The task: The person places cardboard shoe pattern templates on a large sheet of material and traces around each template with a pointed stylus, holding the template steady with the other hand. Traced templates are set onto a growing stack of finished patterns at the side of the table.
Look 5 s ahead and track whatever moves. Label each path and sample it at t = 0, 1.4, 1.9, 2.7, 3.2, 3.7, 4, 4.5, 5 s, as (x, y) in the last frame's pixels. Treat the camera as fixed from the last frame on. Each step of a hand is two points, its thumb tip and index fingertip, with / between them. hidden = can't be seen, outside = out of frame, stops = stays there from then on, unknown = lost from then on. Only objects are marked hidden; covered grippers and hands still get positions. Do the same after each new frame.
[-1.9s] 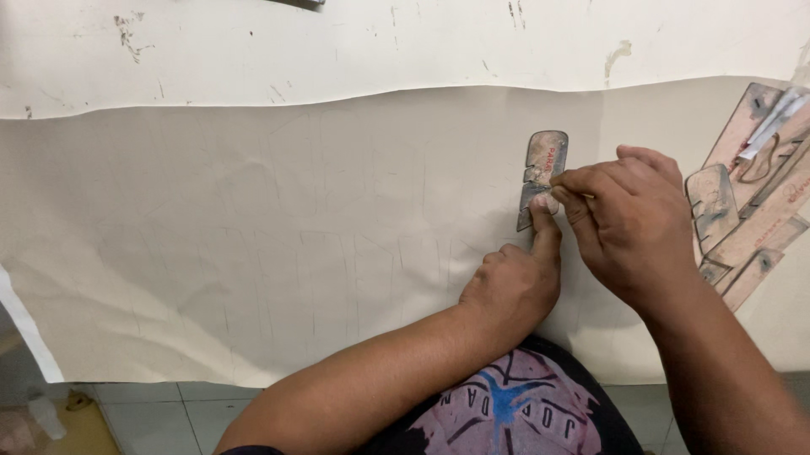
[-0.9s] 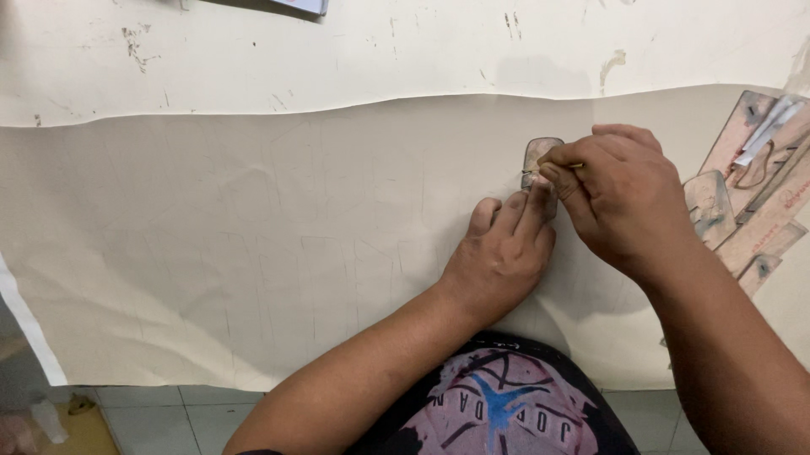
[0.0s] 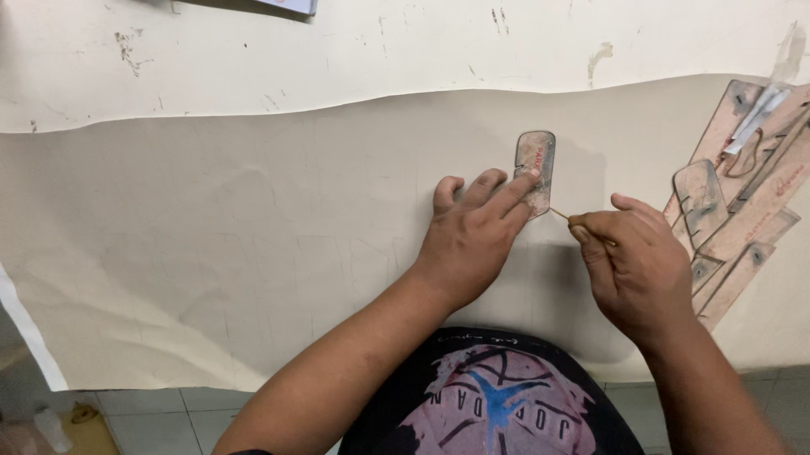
small notched cardboard template: (533, 174) (533, 171) (531, 169) (531, 169) (531, 169) (531, 169) (531, 169) (561, 165) (639, 192)
thin brass stylus: (582, 226) (629, 181) hidden hidden hidden hidden hidden hidden hidden
left hand: (507, 222)/(528, 209) (493, 222)/(507, 210) (56, 199)/(17, 175) (253, 182)/(235, 152) (354, 185)/(339, 147) (439, 199)/(433, 155) (437, 203)/(434, 162) (465, 215)/(467, 175) (495, 236)/(498, 179)
right hand: (575, 224)/(582, 224) (626, 173)/(620, 175) unknown

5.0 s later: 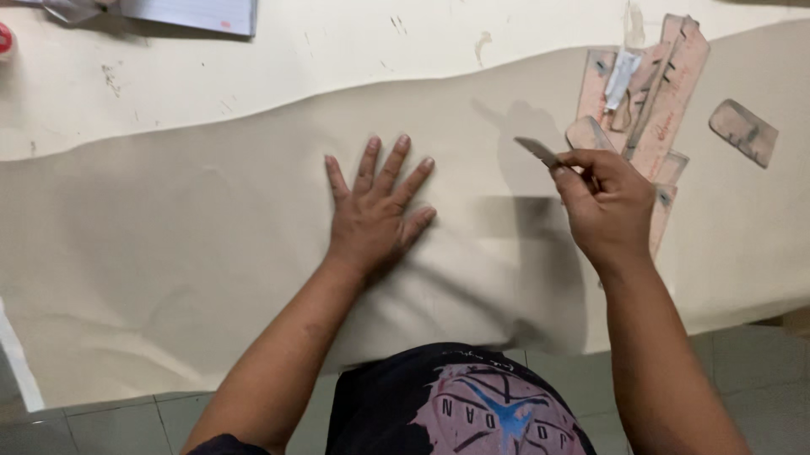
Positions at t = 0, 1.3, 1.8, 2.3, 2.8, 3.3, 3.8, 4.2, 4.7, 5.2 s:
small notched cardboard template: (540, 153) (445, 166) (445, 166) (444, 164) (453, 163) (453, 160) (446, 157) (439, 153) (444, 157) (444, 160)
thin brass stylus: hidden hidden (492, 193) (471, 186) (449, 179) (450, 172) (451, 150) (450, 130) (463, 124) (475, 197)
left hand: (431, 212)/(426, 161) (420, 207)/(427, 175) (424, 208)/(427, 183) (435, 210)/(440, 185) (461, 249)/(458, 198) (471, 244)/(453, 189) (458, 230)/(453, 187) (452, 208)/(448, 193) (431, 191)/(442, 168) (437, 197)/(435, 184)
right hand: (556, 175)/(558, 164) (462, 205)/(467, 157) (458, 208)/(465, 158) (465, 205)/(466, 159) (443, 184)/(447, 176) (443, 176)/(449, 171) (440, 158)/(447, 152) (437, 133)/(446, 131) (457, 123)/(464, 124) (469, 201)/(471, 196)

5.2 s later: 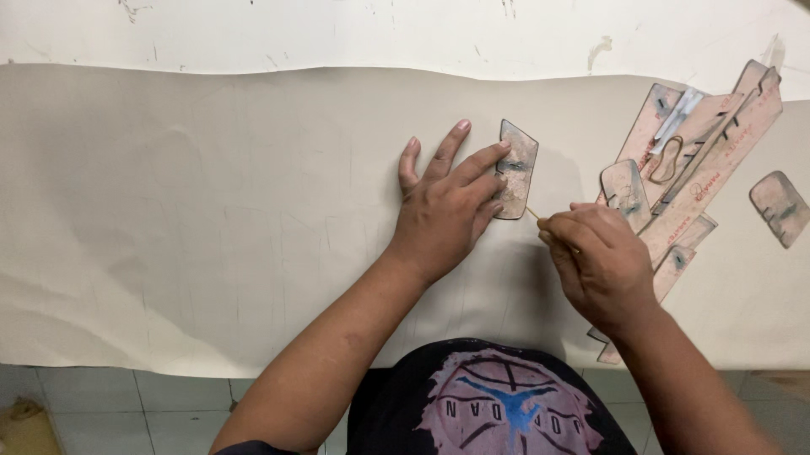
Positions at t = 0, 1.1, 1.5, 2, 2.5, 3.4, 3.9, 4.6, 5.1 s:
small notched cardboard template: (515, 171) (515, 171) (516, 171) (574, 185) (563, 186) (559, 179) (560, 176) stops
thin brass stylus: (551, 227) (550, 182) (554, 209) (582, 212) (607, 215) (598, 208) (593, 203) (574, 196) (627, 137)
left hand: (497, 210)/(497, 195) (496, 208)/(498, 192) (501, 215)/(506, 182) (505, 195)/(518, 171) (509, 208)/(516, 189) (518, 220)/(538, 188) (536, 236)/(550, 212) (541, 255)/(549, 221) (550, 219)/(548, 221)
right hand: (542, 229)/(546, 225) (541, 182)/(545, 181) (557, 206)/(543, 194) (573, 208)/(568, 209) (573, 213)/(580, 208) (569, 212)/(578, 187) (572, 210)/(577, 185) (560, 196)/(566, 189) (616, 137)/(625, 142)

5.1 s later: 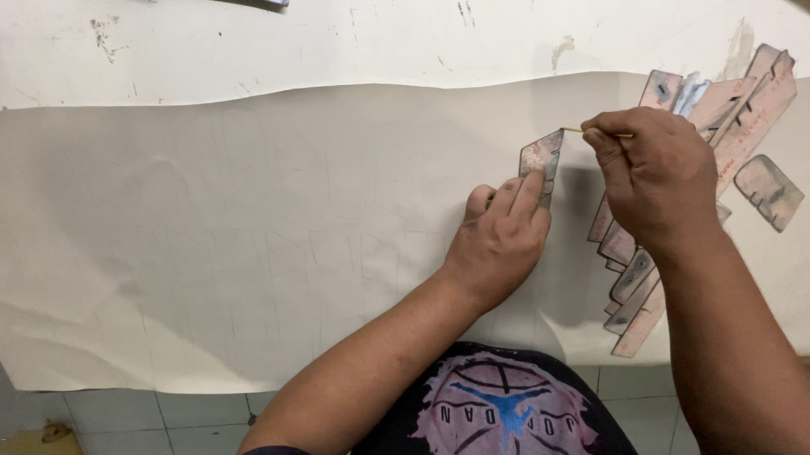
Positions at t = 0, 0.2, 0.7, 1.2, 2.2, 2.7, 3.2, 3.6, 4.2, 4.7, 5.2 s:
small notched cardboard template: (539, 173) (540, 173) (541, 176) (539, 178) (539, 178) (539, 178) (540, 175) (539, 177) (536, 175) (448, 225) (448, 225)
thin brass stylus: (597, 133) (598, 136) (596, 157) (589, 192) (585, 217) (557, 247) (551, 211) (584, 190) (602, 229) (612, 288) (591, 240)
large beige sheet of material: (389, 234) (389, 234) (389, 234) (389, 234) (389, 234) (389, 234) (389, 234) (389, 234) (389, 234) (379, 231) (370, 224)
left hand: (529, 219)/(528, 221) (527, 219)/(536, 209) (520, 212)/(534, 194) (521, 212)/(522, 203) (517, 213)/(521, 208) (515, 211)/(521, 204) (519, 218)/(532, 179) (516, 219)/(532, 189) (511, 213)/(542, 184) (415, 303)/(409, 257) (252, 356)/(215, 316)
right hand: (587, 133)/(596, 138) (592, 136)/(601, 141) (587, 157)/(591, 159) (579, 191)/(582, 190) (578, 220)/(581, 217) (545, 243)/(553, 240) (537, 203)/(542, 200) (580, 186)/(580, 184) (617, 209)/(600, 204) (591, 308)/(579, 287) (567, 225)/(563, 207)

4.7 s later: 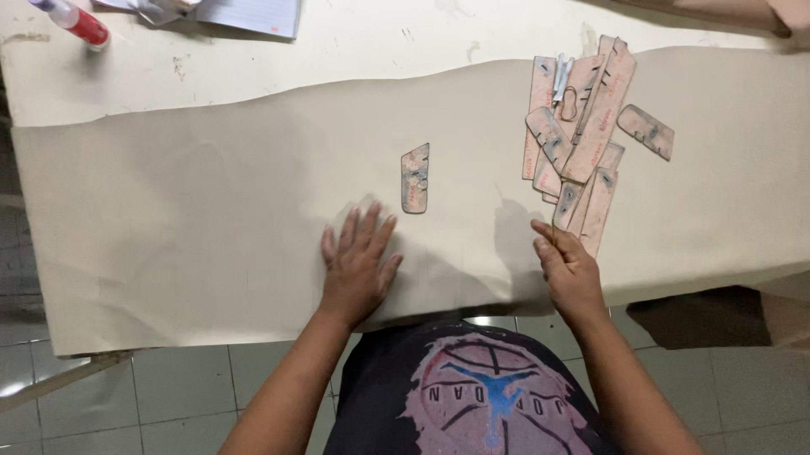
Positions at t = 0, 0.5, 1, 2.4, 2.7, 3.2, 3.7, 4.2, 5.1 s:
small notched cardboard template: (415, 179) (415, 179) (415, 179) (414, 193) (401, 232) (402, 234) (403, 243) (418, 256) (418, 256)
thin brass stylus: (553, 225) (515, 167) (504, 105) (445, 153) (450, 196) (442, 182) (409, 171) (369, 129) (319, 164)
left hand: (398, 255)/(390, 215) (264, 309)/(236, 274) (243, 324)/(215, 293) (233, 337)/(216, 314) (232, 338)/(216, 315) (230, 338)/(216, 316) (233, 337)/(220, 316) (234, 336)/(224, 315) (174, 285)/(148, 274)
right hand: (540, 242)/(531, 233) (495, 158)/(491, 149) (477, 90)/(485, 87) (426, 160)/(424, 152) (429, 199)/(427, 192) (423, 185)/(422, 178) (389, 175)/(387, 168) (355, 130)/(354, 125) (303, 169)/(302, 164)

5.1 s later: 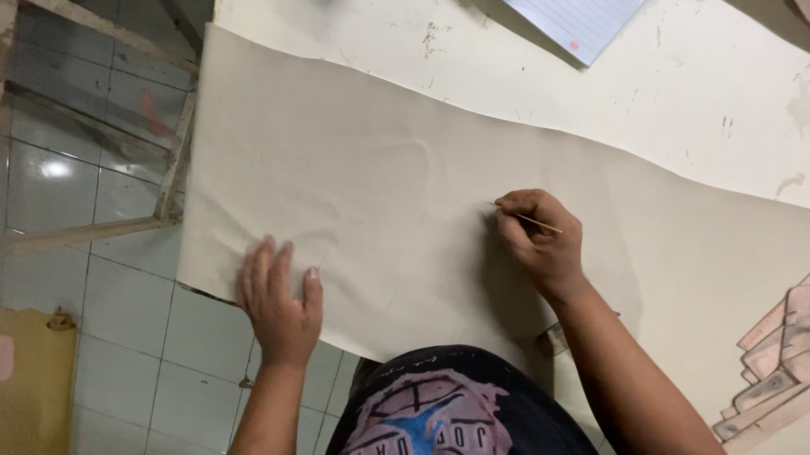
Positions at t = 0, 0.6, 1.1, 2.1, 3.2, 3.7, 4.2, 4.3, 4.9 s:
thin brass stylus: (526, 219) (512, 219) (503, 146) (463, 132) (358, 141) (353, 135) (309, 129) (306, 130) (405, 130)
large beige sheet of material: (506, 250) (506, 250) (506, 250) (506, 250) (506, 250) (506, 250) (506, 250) (506, 250) (487, 205)
left hand: (313, 269)/(287, 241) (282, 243)/(233, 213) (282, 245)/(235, 217) (282, 246)/(236, 220) (285, 248)/(243, 224) (289, 249)/(245, 224) (291, 249)/(246, 223) (290, 248)/(246, 223) (338, 265)/(300, 231)
right hand: (503, 212)/(507, 208) (491, 208)/(497, 206) (479, 139)/(485, 136) (432, 132)/(438, 129) (336, 140)/(338, 136) (329, 136)/(331, 131) (286, 129)/(286, 122) (282, 129)/(283, 124) (378, 133)/(377, 125)

